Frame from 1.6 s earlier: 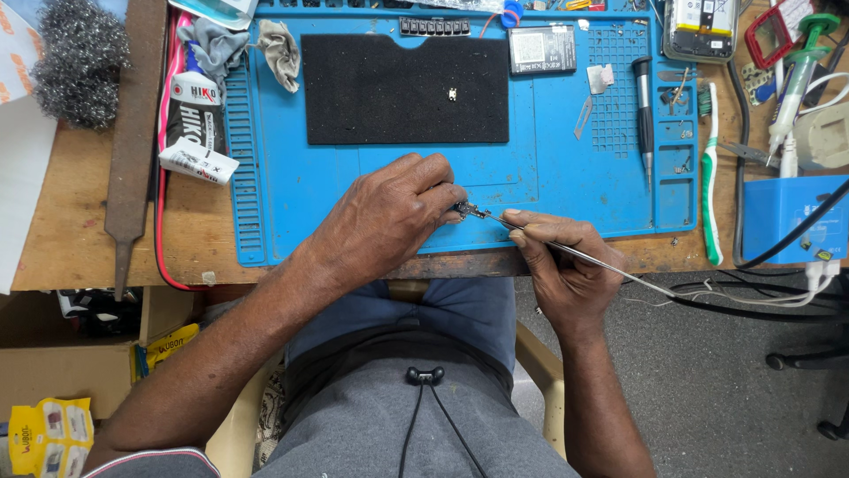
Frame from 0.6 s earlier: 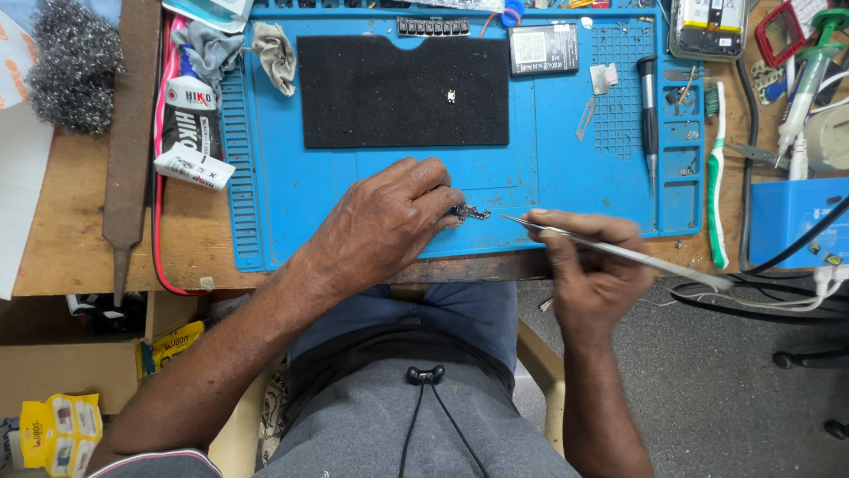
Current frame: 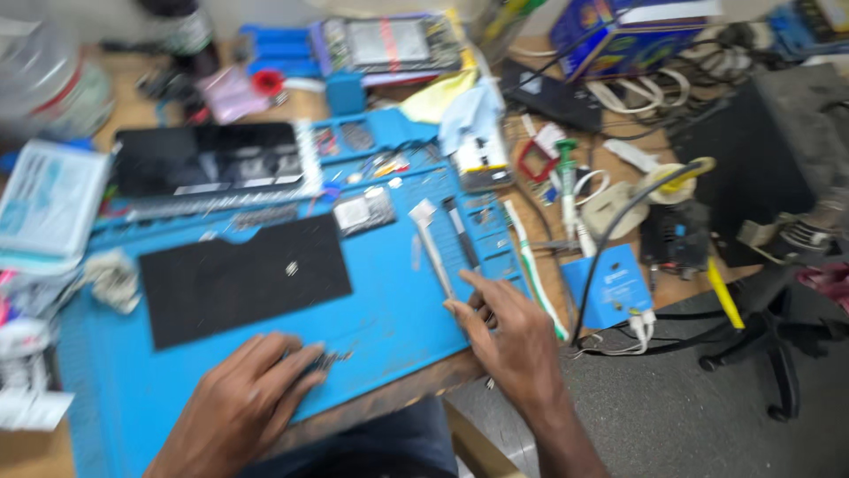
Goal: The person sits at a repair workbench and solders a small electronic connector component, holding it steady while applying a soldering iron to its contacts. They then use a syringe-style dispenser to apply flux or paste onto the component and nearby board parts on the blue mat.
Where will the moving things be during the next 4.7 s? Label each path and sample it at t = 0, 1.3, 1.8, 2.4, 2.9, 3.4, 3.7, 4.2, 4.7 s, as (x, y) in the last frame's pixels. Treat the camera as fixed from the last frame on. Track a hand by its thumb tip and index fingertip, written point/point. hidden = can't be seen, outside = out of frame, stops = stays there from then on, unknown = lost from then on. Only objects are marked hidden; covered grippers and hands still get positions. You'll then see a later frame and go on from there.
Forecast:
small dark circuit board: (328, 358) outside outside outside outside outside outside outside outside
silver metal tweezers: (435, 259) (444, 349) stops
yellow-handled soldering iron: (674, 183) outside outside outside outside outside outside (518, 477) (543, 392)
left hand: (313, 387)/(311, 358) outside/(299, 457) outside outside outside/(314, 455) (341, 455)/(322, 416) (321, 442)/(335, 408) (325, 446)/(322, 419) (320, 450)/(316, 432)
right hand: (454, 310)/(466, 276) outside outside outside/(604, 454) outside outside outside/(602, 470) (544, 442)/(544, 422) (582, 364)/(557, 361)

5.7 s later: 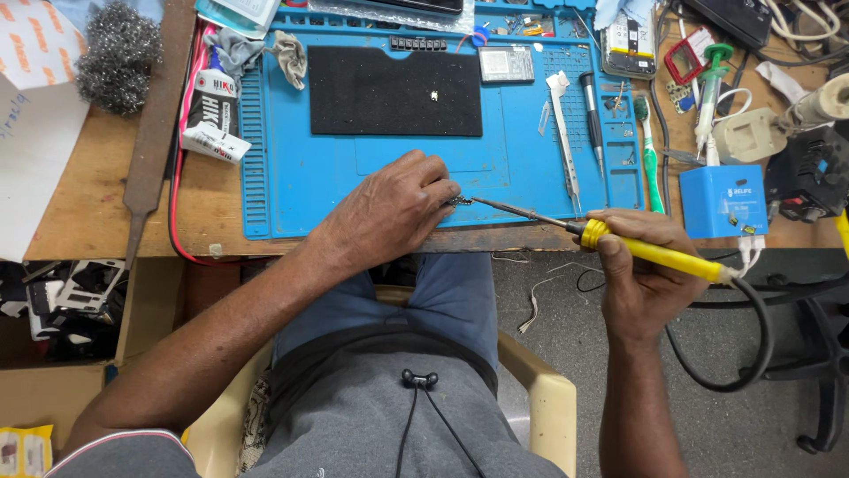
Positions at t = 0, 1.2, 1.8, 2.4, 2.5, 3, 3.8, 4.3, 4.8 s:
yellow-handled soldering iron: (593, 234) (585, 232) (645, 228) (667, 250) (667, 252) (679, 252) (596, 254) (589, 251) (584, 246)
right hand: (611, 236)/(619, 228) (596, 233)/(607, 226) (675, 223)/(674, 219) (714, 249)/(679, 249) (716, 253)/(680, 253) (727, 257)/(686, 247) (603, 257)/(616, 248) (594, 254)/(608, 245) (592, 249)/(603, 240)

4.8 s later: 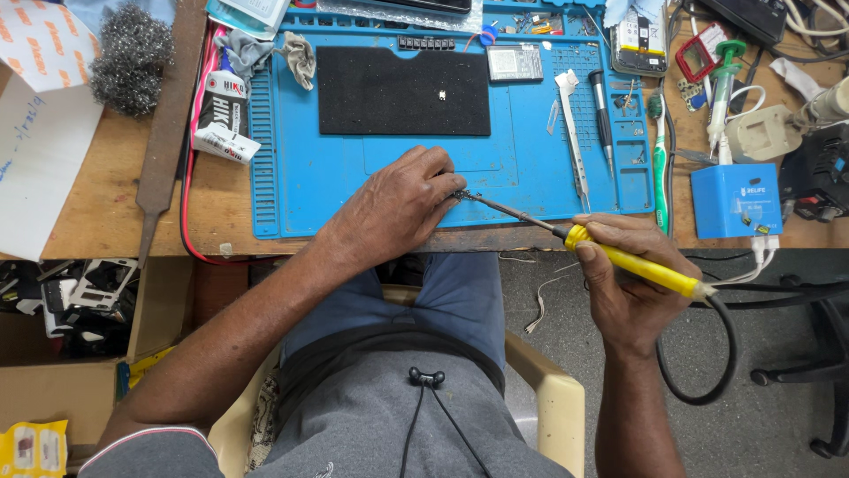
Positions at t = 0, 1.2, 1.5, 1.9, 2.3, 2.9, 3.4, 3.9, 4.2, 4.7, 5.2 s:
small dark circuit board: (462, 194) (465, 185) (460, 183) (455, 181) (455, 172) (457, 167) (459, 159) stops
yellow-handled soldering iron: (577, 238) (606, 225) (620, 223) (628, 224) (621, 220) (578, 192) (569, 181) (566, 186) stops
left hand: (454, 202)/(457, 187) (456, 192)/(459, 178) (446, 183)/(460, 173) (467, 157)/(483, 149) (430, 191)/(451, 151) (439, 189)/(454, 155) (455, 233)/(451, 188) stops
right hand: (585, 240)/(596, 232) (614, 225)/(626, 216) (635, 223)/(644, 214) (650, 234)/(659, 221) (631, 228)/(639, 210) (587, 188)/(599, 176) (580, 175)/(592, 163) (576, 177)/(588, 166) stops

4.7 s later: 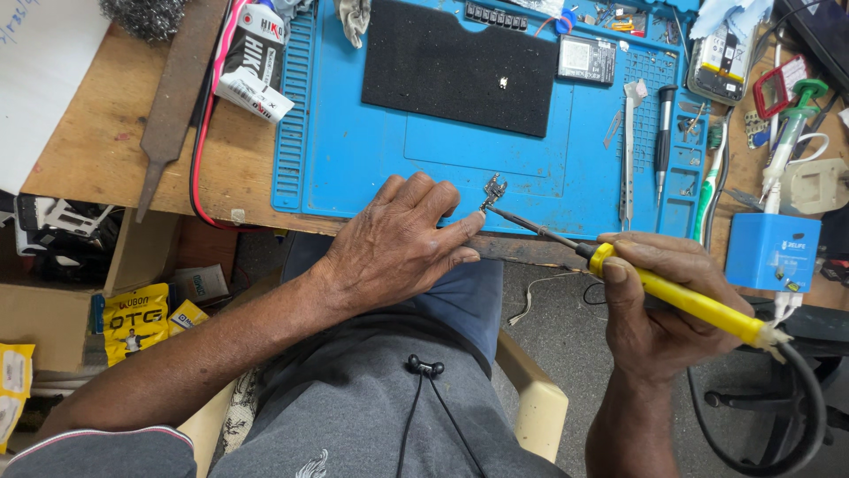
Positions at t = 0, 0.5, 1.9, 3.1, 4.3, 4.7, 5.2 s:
small dark circuit board: (492, 191) (490, 191) (482, 196) (473, 201) (464, 203) stops
yellow-handled soldering iron: (601, 259) (599, 261) (591, 269) (578, 274) (572, 280) (566, 283) (557, 283)
left hand: (469, 265)/(475, 221) (469, 264)/(474, 221) (459, 269)/(466, 222) (451, 273)/(458, 227) (444, 276)/(449, 231) stops
right hand: (618, 253)/(631, 246) (619, 255)/(631, 248) (607, 265)/(620, 259) (597, 274)/(611, 262) (589, 276)/(605, 265) (583, 279)/(596, 269) (575, 279)/(589, 272)

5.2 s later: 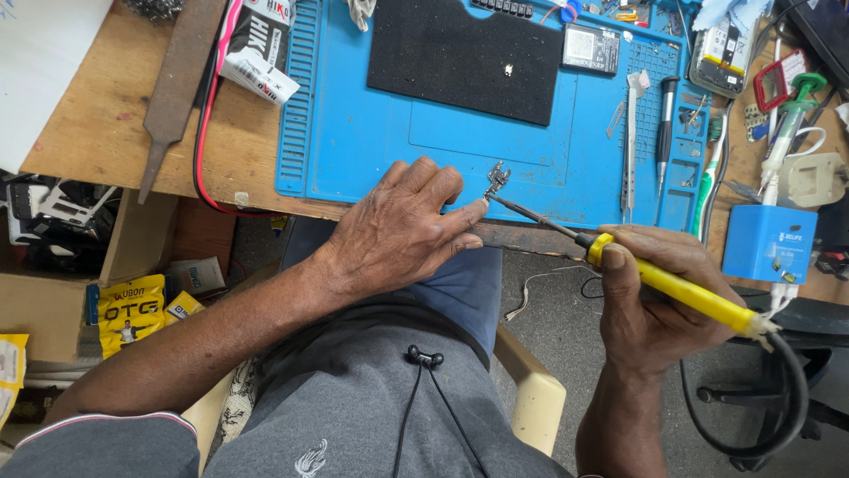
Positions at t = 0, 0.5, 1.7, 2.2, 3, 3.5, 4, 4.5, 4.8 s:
small dark circuit board: (496, 181) (497, 182) (483, 206) (477, 218) (473, 206) (439, 205) (442, 191) (438, 182) (453, 174)
yellow-handled soldering iron: (600, 250) (603, 253) (657, 290) (686, 340) outside outside outside outside outside
left hand: (475, 251)/(479, 208) (475, 252)/(480, 209) (452, 225)/(467, 201) (456, 225)/(507, 197) (473, 221)/(481, 200) (432, 216)/(443, 194) (444, 201)/(458, 181) (440, 192)/(456, 174) (451, 178)/(466, 161)
right hand: (620, 245)/(631, 239) (621, 246)/(636, 240) (690, 291)/(686, 283) (717, 341)/(703, 339) unknown

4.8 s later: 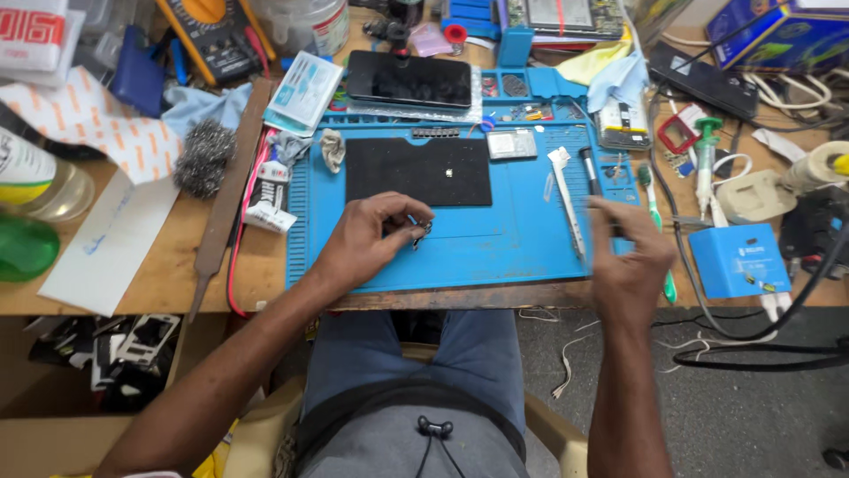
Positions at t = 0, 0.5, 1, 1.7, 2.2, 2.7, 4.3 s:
flux syringe with green plunger: (704, 162) (704, 162) (704, 162) (704, 162) (704, 162) (704, 162) (730, 162)
left hand: (420, 233)/(429, 218) (418, 230)/(423, 206) (445, 259)/(449, 243) (488, 256)/(486, 243) (452, 242)/(462, 238) (455, 255)/(464, 237) (443, 270)/(444, 254)
right hand: (594, 211)/(600, 194) (454, 184)/(458, 178) (514, 245)/(511, 233) (566, 255)/(572, 248) (650, 245)/(653, 222) (636, 256)/(642, 230) (737, 156)/(751, 147)

